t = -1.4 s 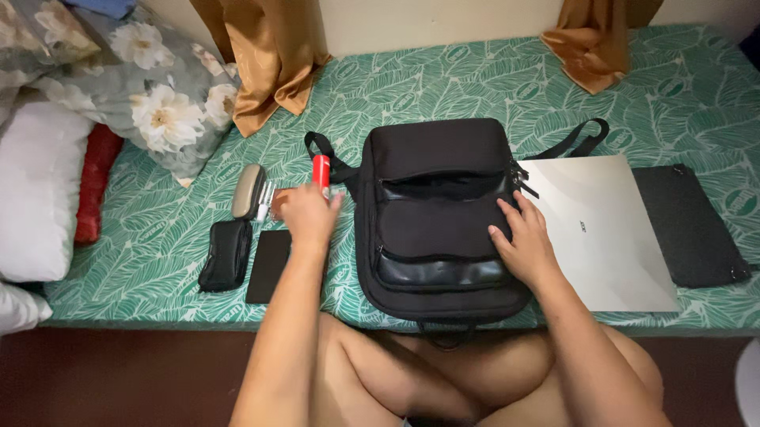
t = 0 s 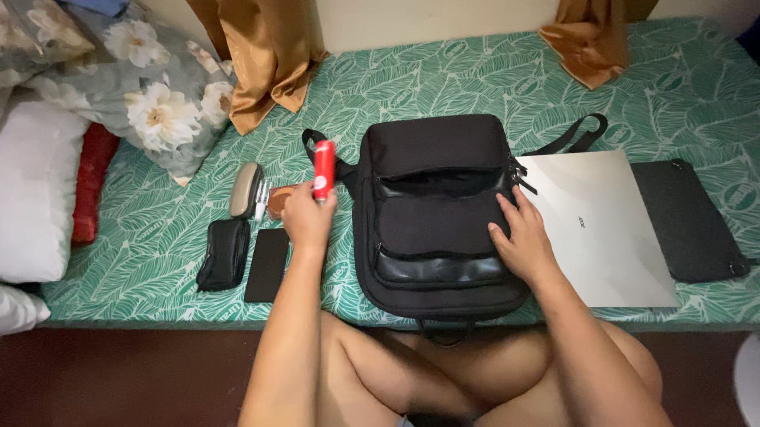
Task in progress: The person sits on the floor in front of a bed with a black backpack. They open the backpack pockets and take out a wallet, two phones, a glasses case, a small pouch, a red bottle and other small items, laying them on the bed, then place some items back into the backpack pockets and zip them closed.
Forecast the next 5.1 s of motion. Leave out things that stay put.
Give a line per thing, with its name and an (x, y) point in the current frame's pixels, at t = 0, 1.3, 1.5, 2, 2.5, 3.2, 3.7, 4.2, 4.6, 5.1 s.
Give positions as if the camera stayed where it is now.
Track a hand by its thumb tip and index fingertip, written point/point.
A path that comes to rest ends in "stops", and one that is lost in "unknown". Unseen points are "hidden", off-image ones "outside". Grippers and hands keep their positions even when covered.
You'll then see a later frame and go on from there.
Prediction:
square makeup compact: (283, 200) (283, 200) (283, 200) (283, 200) (283, 200) (302, 191) (425, 226) (416, 226) (412, 199) hidden
left hand: (332, 194)/(316, 186) (400, 257)/(391, 215) (399, 256)/(392, 216) (398, 255)/(391, 214) (373, 223)/(359, 200) (318, 200)/(295, 186) (421, 251)/(423, 219) (420, 257)/(374, 207) stops
right hand: (491, 227)/(501, 195) (447, 182)/(451, 181) (450, 154)/(453, 141) (451, 194)/(465, 177) (480, 236)/(497, 205) (479, 235)/(496, 203) (480, 234)/(496, 204) (431, 245)/(432, 202) (420, 222)/(413, 184) (416, 180)/(420, 176)

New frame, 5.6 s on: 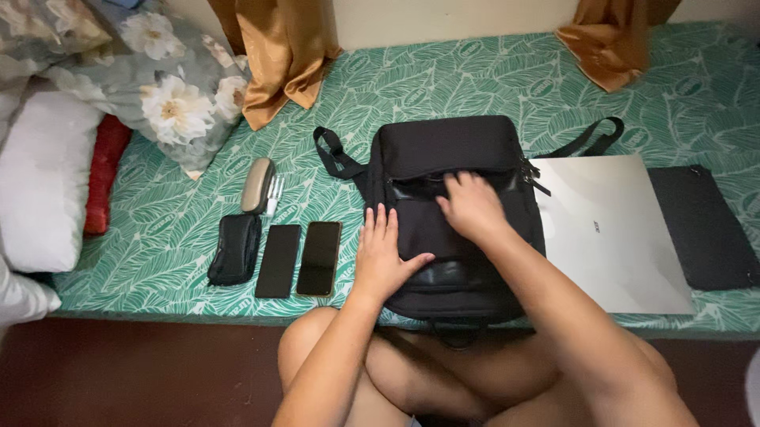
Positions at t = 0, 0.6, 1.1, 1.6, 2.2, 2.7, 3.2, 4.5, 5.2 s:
beige glasses case: (258, 185) (258, 185) (257, 183) (350, 177) (450, 227) (452, 185) hidden hidden hidden
small clear spray bottle: (274, 196) (274, 196) (274, 196) (274, 196) (274, 196) (274, 196) (274, 196) (276, 186) (416, 216)
left hand: (430, 258)/(389, 209) (390, 221)/(360, 200) (265, 203)/(243, 196) (332, 209)/(326, 187) (428, 254)/(431, 217) (428, 253)/(431, 227) (427, 254)/(430, 240) (283, 193)/(266, 182) (399, 227)/(401, 212)
right hand: (440, 201)/(449, 176) (496, 244)/(509, 213) (496, 243)/(509, 213) (494, 243)/(507, 213) (474, 249)/(468, 220) (472, 195)/(467, 177) (475, 175)/(476, 181) (492, 248)/(502, 218) (492, 247)/(503, 216)

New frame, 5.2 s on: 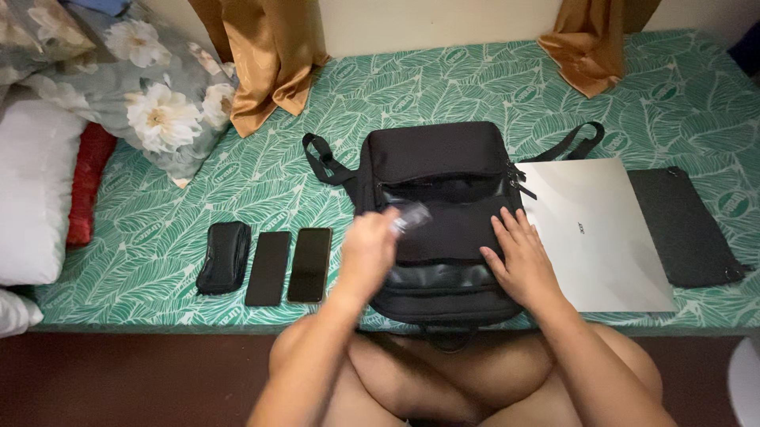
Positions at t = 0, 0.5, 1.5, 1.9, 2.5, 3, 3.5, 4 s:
small clear spray bottle: (408, 221) (436, 244) (448, 184) (451, 183) (451, 183) hidden hidden hidden
left hand: (392, 232)/(393, 216) (420, 253)/(425, 234) (419, 255)/(420, 241) (409, 228)/(400, 228) (392, 195)/(387, 194) (436, 190)/(434, 189) (500, 183)/(497, 180) (470, 224)/(463, 208)
right hand: (484, 250)/(495, 218) (460, 253)/(456, 222) (468, 195)/(476, 185) (463, 260)/(468, 233) (458, 266)/(468, 236) stops

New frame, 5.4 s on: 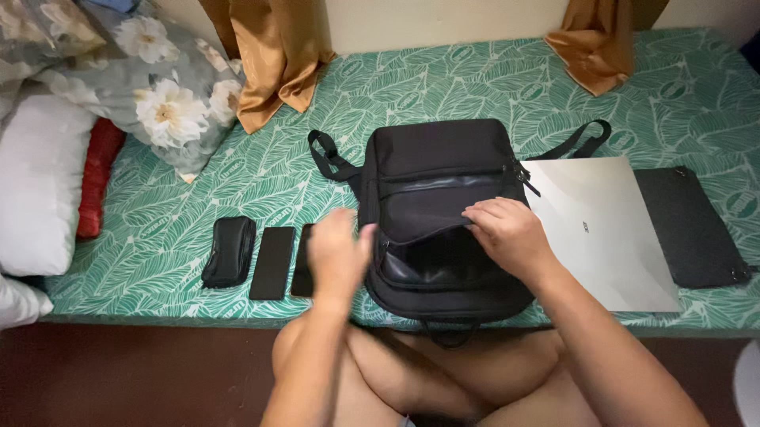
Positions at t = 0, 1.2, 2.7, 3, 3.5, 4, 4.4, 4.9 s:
gold-edged smartphone: (305, 262) (451, 289) hidden hidden hidden hidden hidden hidden
black smartphone: (272, 263) (272, 263) (272, 263) (272, 263) (281, 257) (393, 271) (445, 259) hidden
left hand: (371, 231)/(351, 214) (442, 319)/(452, 279) (454, 260)/(468, 245) (341, 241)/(328, 235) (301, 264)/(273, 245) (387, 302)/(376, 257) (463, 284)/(453, 243) (452, 244)/(455, 224)

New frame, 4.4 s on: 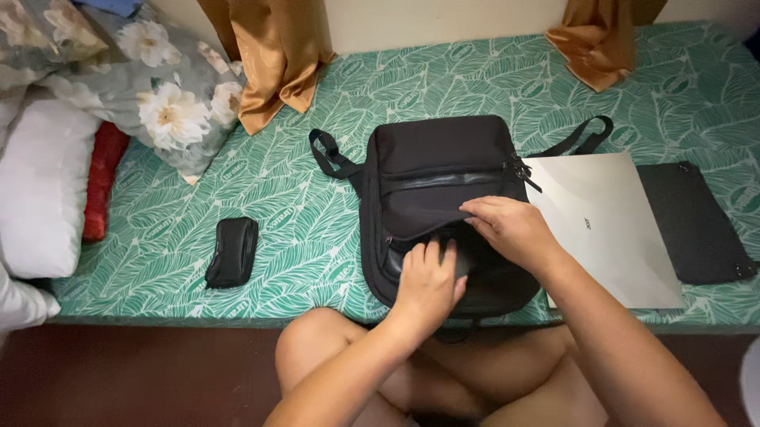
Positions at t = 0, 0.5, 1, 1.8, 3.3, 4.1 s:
left hand: (462, 281)/(452, 241) (452, 242)/(454, 222) (456, 251)/(461, 232) (261, 253)/(224, 231) (463, 239)/(468, 231) (397, 255)/(379, 245)
right hand: (470, 222)/(464, 208) (469, 223)/(464, 208) (468, 223)/(464, 208) (470, 222)/(465, 207) (471, 226)/(464, 210) (469, 257)/(459, 230)

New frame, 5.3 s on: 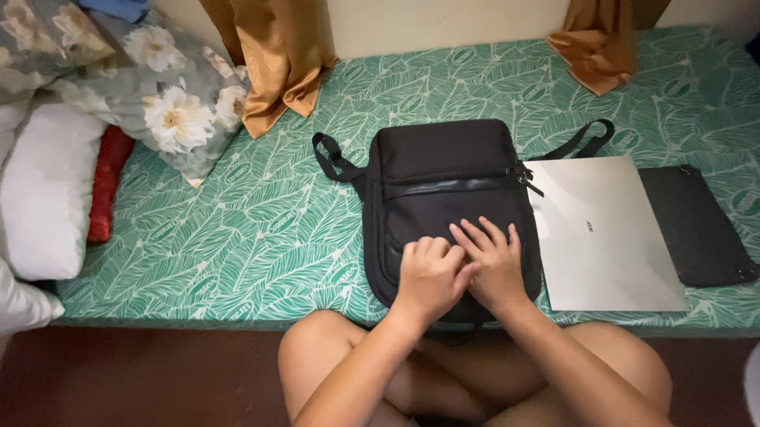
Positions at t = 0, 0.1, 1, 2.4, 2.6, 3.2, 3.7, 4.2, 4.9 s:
black backpack: (450, 221) (450, 219) (449, 217) (440, 192) (443, 196) stops
silver Acer laptop: (600, 232) (600, 232) (600, 232) (600, 232) (600, 232) (600, 232) (602, 239) (599, 238) (597, 249)
left hand: (474, 268)/(461, 253) (468, 268)/(446, 237) (419, 255)/(384, 219) (450, 243)/(440, 234) (455, 194)/(443, 185) (457, 167)/(444, 165) (458, 171)/(445, 170) stops
right hand: (459, 254)/(453, 225) (454, 252)/(452, 225) (520, 245)/(539, 225) (559, 211)/(538, 201) (558, 213)/(540, 203) (600, 222)/(606, 222) (629, 262)/(688, 267) (625, 274)/(686, 275) (656, 280)/(651, 276)

